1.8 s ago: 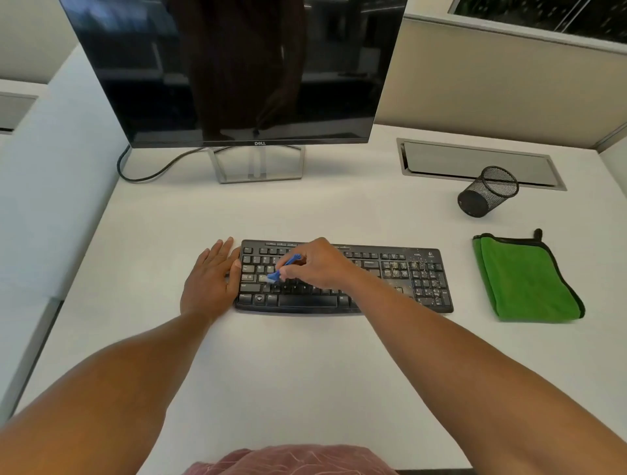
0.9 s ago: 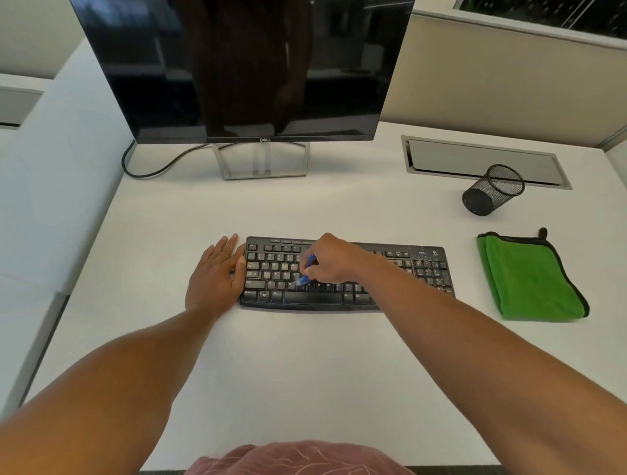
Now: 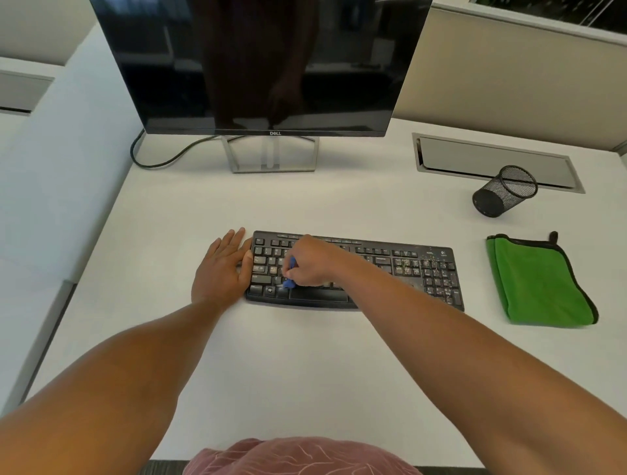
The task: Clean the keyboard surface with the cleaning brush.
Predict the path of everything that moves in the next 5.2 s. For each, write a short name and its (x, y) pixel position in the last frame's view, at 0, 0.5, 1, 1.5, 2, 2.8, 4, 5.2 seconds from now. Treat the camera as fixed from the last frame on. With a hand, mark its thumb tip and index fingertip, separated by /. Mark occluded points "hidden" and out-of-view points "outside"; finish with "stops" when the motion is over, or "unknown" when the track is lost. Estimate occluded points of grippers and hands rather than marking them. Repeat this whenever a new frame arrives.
small blue cleaning brush: (291, 274) (320, 277) (351, 262) (365, 251) (372, 245) (373, 259) (396, 276) (401, 254)
right hand: (296, 273)/(295, 278) (324, 273)/(320, 281) (354, 259)/(351, 265) (367, 248)/(365, 254) (378, 244)/(375, 251) (383, 253)/(382, 261) (397, 278)/(391, 284) (406, 254)/(397, 258)

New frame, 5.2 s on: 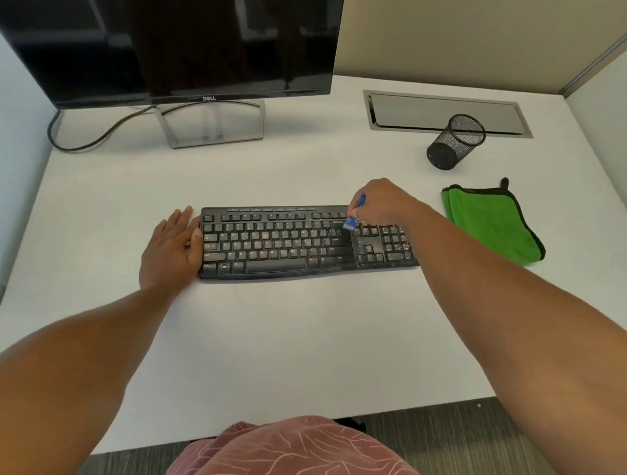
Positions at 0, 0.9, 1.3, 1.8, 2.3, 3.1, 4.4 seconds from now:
small blue cleaning brush: (355, 214) (347, 225) (318, 246) (323, 249) (339, 275) (329, 264) (309, 265)
right hand: (358, 213)/(351, 218) (352, 222)/(347, 228) (318, 243)/(313, 245) (324, 247)/(317, 244) (336, 273)/(330, 270) (329, 263)/(321, 259) (318, 255)/(316, 260)

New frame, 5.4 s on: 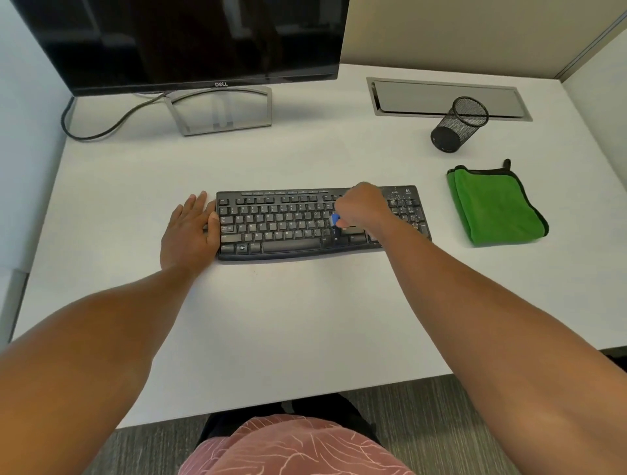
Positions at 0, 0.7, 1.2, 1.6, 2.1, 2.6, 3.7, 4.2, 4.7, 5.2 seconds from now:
small blue cleaning brush: (336, 216) (351, 237) (332, 221) (368, 228) (353, 224) (361, 212) (371, 208) (373, 210) (382, 235) (377, 226)
right hand: (340, 207)/(341, 208) (360, 228)/(361, 237) (337, 220)/(331, 227) (374, 214)/(377, 224) (356, 216)/(357, 220) (372, 211)/(369, 221) (376, 206)/(369, 211) (381, 209)/(381, 216) (389, 223)/(392, 234) (380, 220)/(383, 232)

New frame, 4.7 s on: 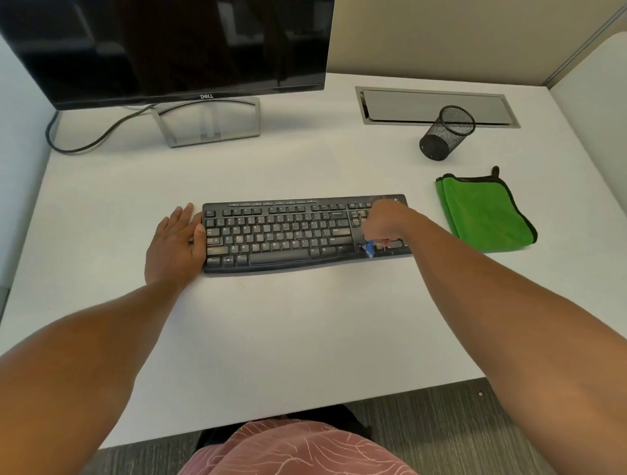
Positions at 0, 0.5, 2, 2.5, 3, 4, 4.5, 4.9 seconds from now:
small blue cleaning brush: (369, 246) (364, 237) (270, 251) (213, 259) (242, 255) (259, 240) (302, 219) (327, 217)
left hand: (197, 228)/(200, 213) (197, 228)/(200, 212) (196, 228)/(200, 211) (196, 228)/(200, 210) (196, 228)/(201, 212) (196, 227)/(201, 210) (197, 227)/(198, 211) (224, 246)/(217, 227)
right hand: (376, 234)/(379, 245) (368, 230)/(370, 243) (274, 259)/(272, 262) (215, 258)/(207, 264) (244, 248)/(244, 254) (264, 236)/(266, 240) (311, 213)/(310, 219) (337, 215)/(331, 221)

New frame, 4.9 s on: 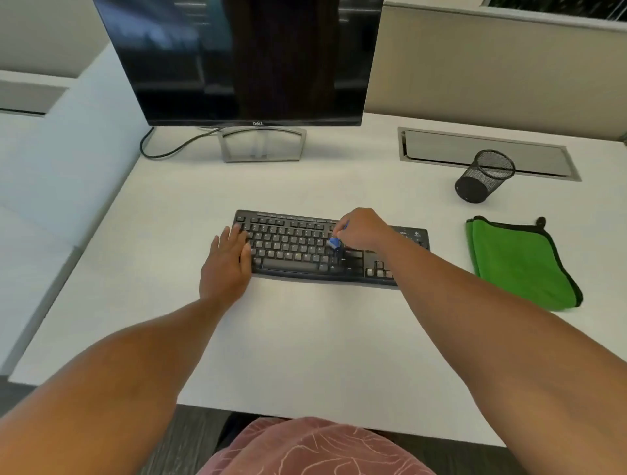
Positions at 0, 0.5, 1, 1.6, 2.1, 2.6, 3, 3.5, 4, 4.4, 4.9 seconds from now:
small blue cleaning brush: (338, 236) (370, 244) (384, 262) (390, 229) (389, 247) (392, 243) (386, 241) (384, 265) (389, 233) (381, 245) (376, 232)
left hand: (243, 246)/(243, 230) (316, 284)/(309, 265) (334, 298)/(326, 275) (336, 300)/(328, 276) (335, 299)/(328, 275) (336, 299)/(322, 276) (331, 291)/(306, 283) (331, 291)/(306, 282) (349, 299)/(323, 281) stops
right hand: (347, 235)/(342, 240) (380, 242)/(374, 247) (388, 257)/(381, 265) (396, 226)/(385, 230) (395, 244)/(388, 247) (397, 240)/(391, 243) (389, 238)/(385, 241) (387, 258)/(384, 262) (395, 231)/(387, 234) (385, 237)/(382, 240) (380, 229)/(376, 232)

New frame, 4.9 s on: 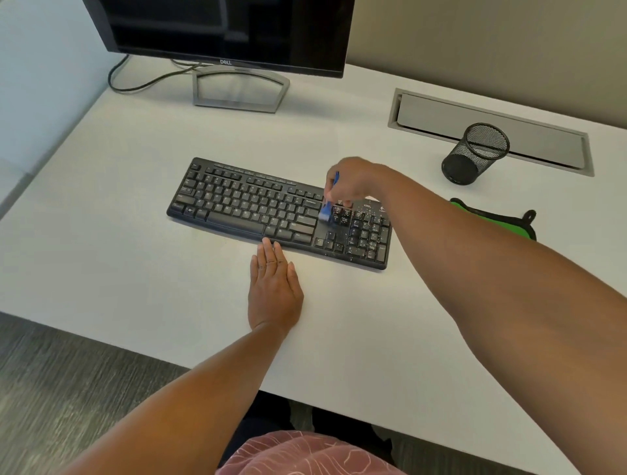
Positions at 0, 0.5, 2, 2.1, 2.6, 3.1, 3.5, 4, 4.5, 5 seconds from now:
small blue cleaning brush: (329, 200) (334, 184) (346, 198) (354, 189) (360, 214) (352, 212) (346, 212) (325, 192) (338, 208) (352, 213)
right hand: (333, 196)/(329, 199) (340, 179)/(337, 184) (354, 192)/(351, 197) (364, 185)/(358, 188) (365, 203)/(366, 207) (357, 207)/(356, 211) (355, 199)/(353, 205) (332, 189)/(328, 192) (347, 200)/(350, 206) (348, 198)/(352, 201)

